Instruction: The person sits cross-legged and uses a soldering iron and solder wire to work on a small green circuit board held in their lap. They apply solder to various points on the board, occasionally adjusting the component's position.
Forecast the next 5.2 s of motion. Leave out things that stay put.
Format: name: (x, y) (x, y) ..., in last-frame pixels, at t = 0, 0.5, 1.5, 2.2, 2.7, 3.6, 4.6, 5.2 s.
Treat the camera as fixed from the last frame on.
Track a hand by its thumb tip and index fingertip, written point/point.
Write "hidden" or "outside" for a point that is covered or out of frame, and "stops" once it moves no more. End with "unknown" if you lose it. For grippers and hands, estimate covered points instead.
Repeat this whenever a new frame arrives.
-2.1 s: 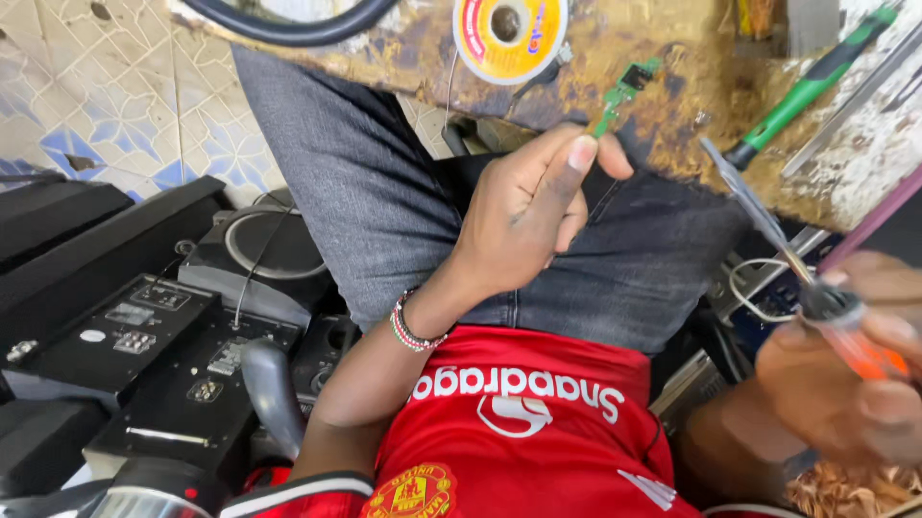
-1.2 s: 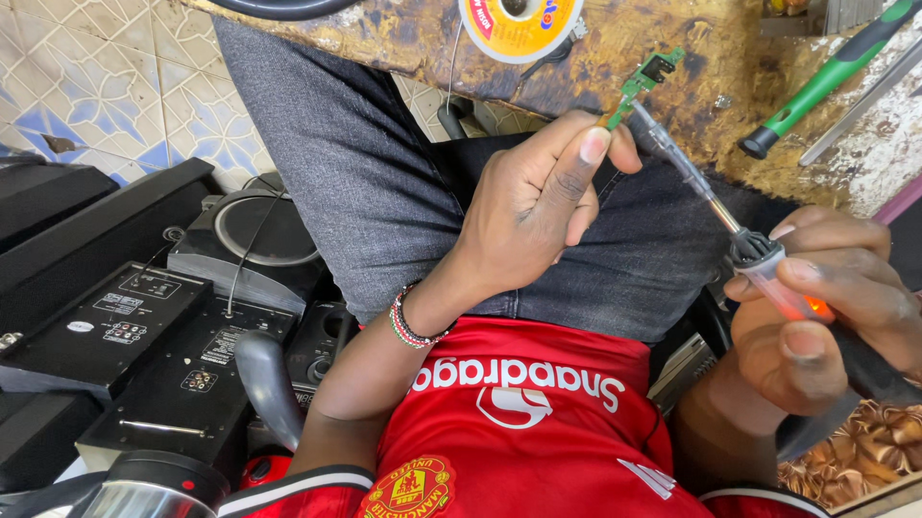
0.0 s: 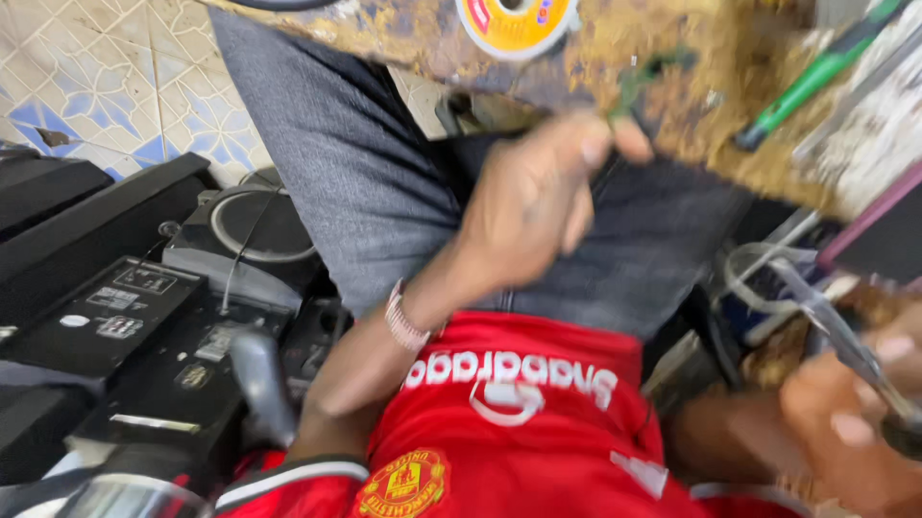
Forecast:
soldering iron: (900, 420) (779, 271) (757, 249) (761, 246) (763, 246) (761, 246) (886, 303) (757, 250)
left hand: (598, 165)/(638, 180) (593, 153)/(624, 187) (599, 149)/(629, 185) (600, 150)/(629, 185) (599, 149)/(628, 184) (601, 148)/(626, 184) (587, 146)/(618, 178) (592, 139)/(612, 180)
right hand: outside (833, 360)/(819, 315) (800, 321)/(793, 293) (804, 318)/(796, 285) (803, 320)/(801, 289) (801, 317)/(798, 286) (914, 312)/(898, 291) (779, 327)/(783, 280)

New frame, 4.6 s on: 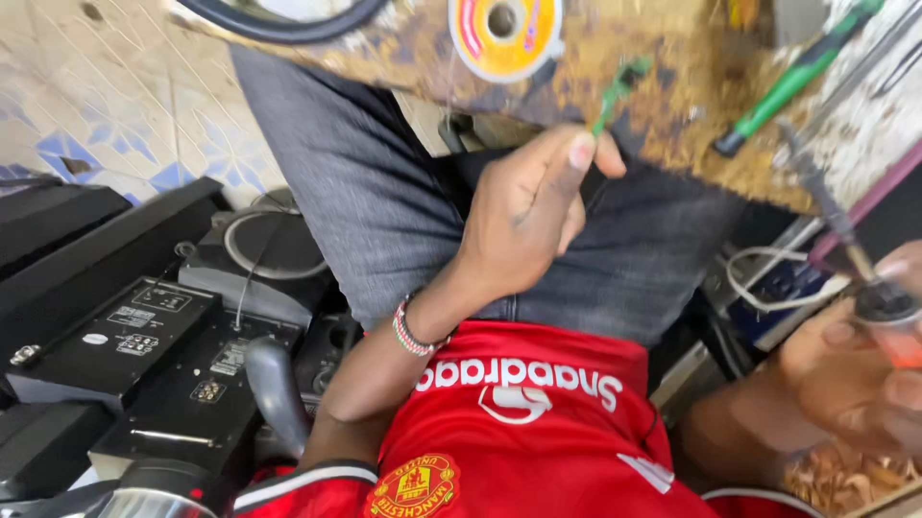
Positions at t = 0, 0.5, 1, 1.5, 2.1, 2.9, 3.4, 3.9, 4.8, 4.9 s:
soldering iron: (882, 302) (743, 251) (735, 241) (735, 241) (735, 240) (779, 275) (804, 295) (736, 258) (732, 246) (733, 244)
small green circuit board: (618, 89) (617, 91) (619, 94) (621, 93) (621, 91) (623, 114) (611, 103) (619, 99) stops
right hand: (909, 310)/(893, 290) (766, 324)/(770, 280) (765, 314)/(761, 280) (760, 313)/(762, 279) (758, 320)/(759, 275) unknown

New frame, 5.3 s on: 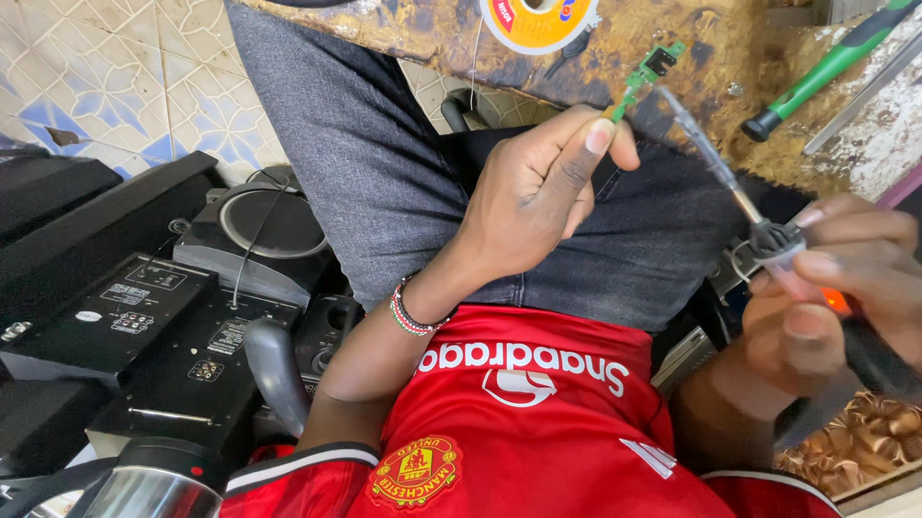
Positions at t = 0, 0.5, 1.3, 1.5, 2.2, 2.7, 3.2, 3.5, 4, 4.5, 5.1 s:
soldering iron: (775, 242) (847, 266) (794, 217) (792, 217) (790, 220) (790, 218) (796, 220) (796, 219) (803, 222) (892, 185) (714, 52)
small green circuit board: (643, 76) (627, 71) (628, 62) (629, 62) (632, 61) (633, 62) (633, 62) (633, 62) (631, 68) (631, 72) (625, 80)
left hand: (601, 140)/(624, 180) (580, 143)/(559, 175) (607, 119)/(589, 92) (608, 118)/(591, 91) (607, 115)/(591, 92) (608, 115)/(593, 93) (608, 112)/(594, 93) (608, 111)/(594, 92) (608, 114)/(593, 89) (578, 85)/(555, 79) (569, 88)/(558, 79)
right hand: (811, 321)/(805, 280) (918, 351)/(857, 293) (864, 277)/(846, 240) (862, 276)/(844, 240) (860, 281)/(829, 246) (852, 278)/(818, 250) (853, 271)/(820, 257) (856, 270)/(824, 251) (872, 281)/(851, 250) (815, 285)/(798, 225) (661, 68)/(652, 122)

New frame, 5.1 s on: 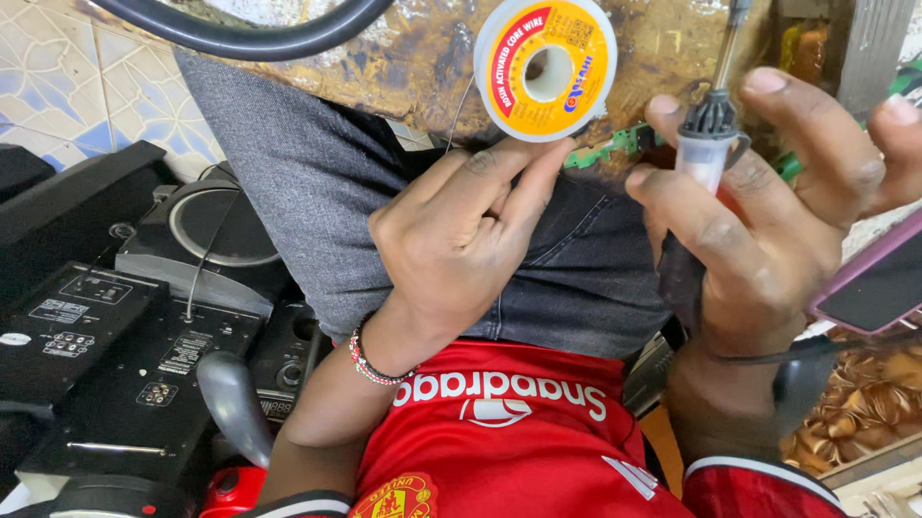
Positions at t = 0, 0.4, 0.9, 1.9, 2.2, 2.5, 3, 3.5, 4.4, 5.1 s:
soldering iron: (710, 122) (721, 137) (737, 142) (758, 287) (815, 226) (740, 130) (734, 146) stops
small green circuit board: (617, 145) (613, 153) (609, 155) (616, 161) (616, 161) (617, 152) (609, 157) stops
small black plug with silver connector: hidden hidden (566, 145) (607, 324) (573, 273) (575, 194) (603, 184) stops
left hand: (557, 153)/(546, 146) (535, 199)/(501, 240) (544, 161)/(555, 232) (592, 359)/(548, 369) (565, 302)/(588, 323) (567, 231)/(604, 233) (597, 219)/(610, 244) (595, 209)/(599, 250) (601, 202)/(601, 240) (598, 205)/(602, 256)
right hand: (653, 129)/(642, 190) (662, 123)/(644, 195) (648, 209)/(661, 217) (656, 346)/(698, 372) (666, 274)/(718, 295) (645, 184)/(669, 205) (627, 199)/(664, 217) stops

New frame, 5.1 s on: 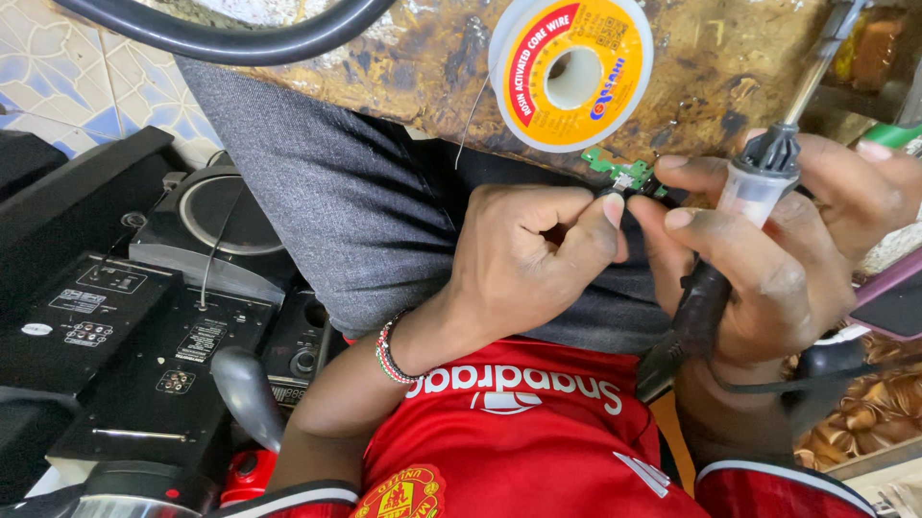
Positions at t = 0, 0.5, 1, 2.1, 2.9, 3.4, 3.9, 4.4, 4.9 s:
soldering iron: (769, 155) (798, 175) (714, 379) (626, 299) (812, 331) (808, 322) (810, 319) (809, 321) (799, 336)
left hand: (617, 214)/(619, 265) (617, 211)/(549, 261) (617, 219)/(541, 248) (621, 216)/(558, 254) (610, 215)/(543, 264) stops
right hand: (643, 213)/(686, 232) (678, 256)/(717, 250) (735, 466)/(743, 426) (671, 381)/(713, 358) (908, 430)/(858, 411) (909, 419)/(861, 407) (911, 416)/(869, 395) (897, 424)/(863, 414) (899, 448)/(889, 417)

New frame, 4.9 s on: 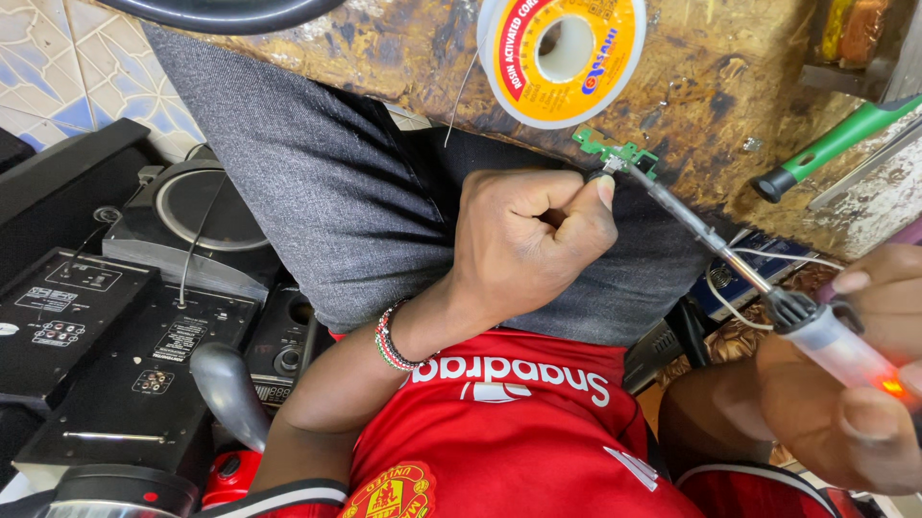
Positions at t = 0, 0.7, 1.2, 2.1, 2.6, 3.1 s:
soldering iron: (795, 314) (796, 309) (685, 329) (637, 258) (733, 299) (810, 296)
right hand: (895, 419)/(883, 390) (903, 408)/(857, 391) (768, 430)/(776, 379) (699, 341)/(737, 325) (834, 351)/(812, 342) (897, 315)/outside

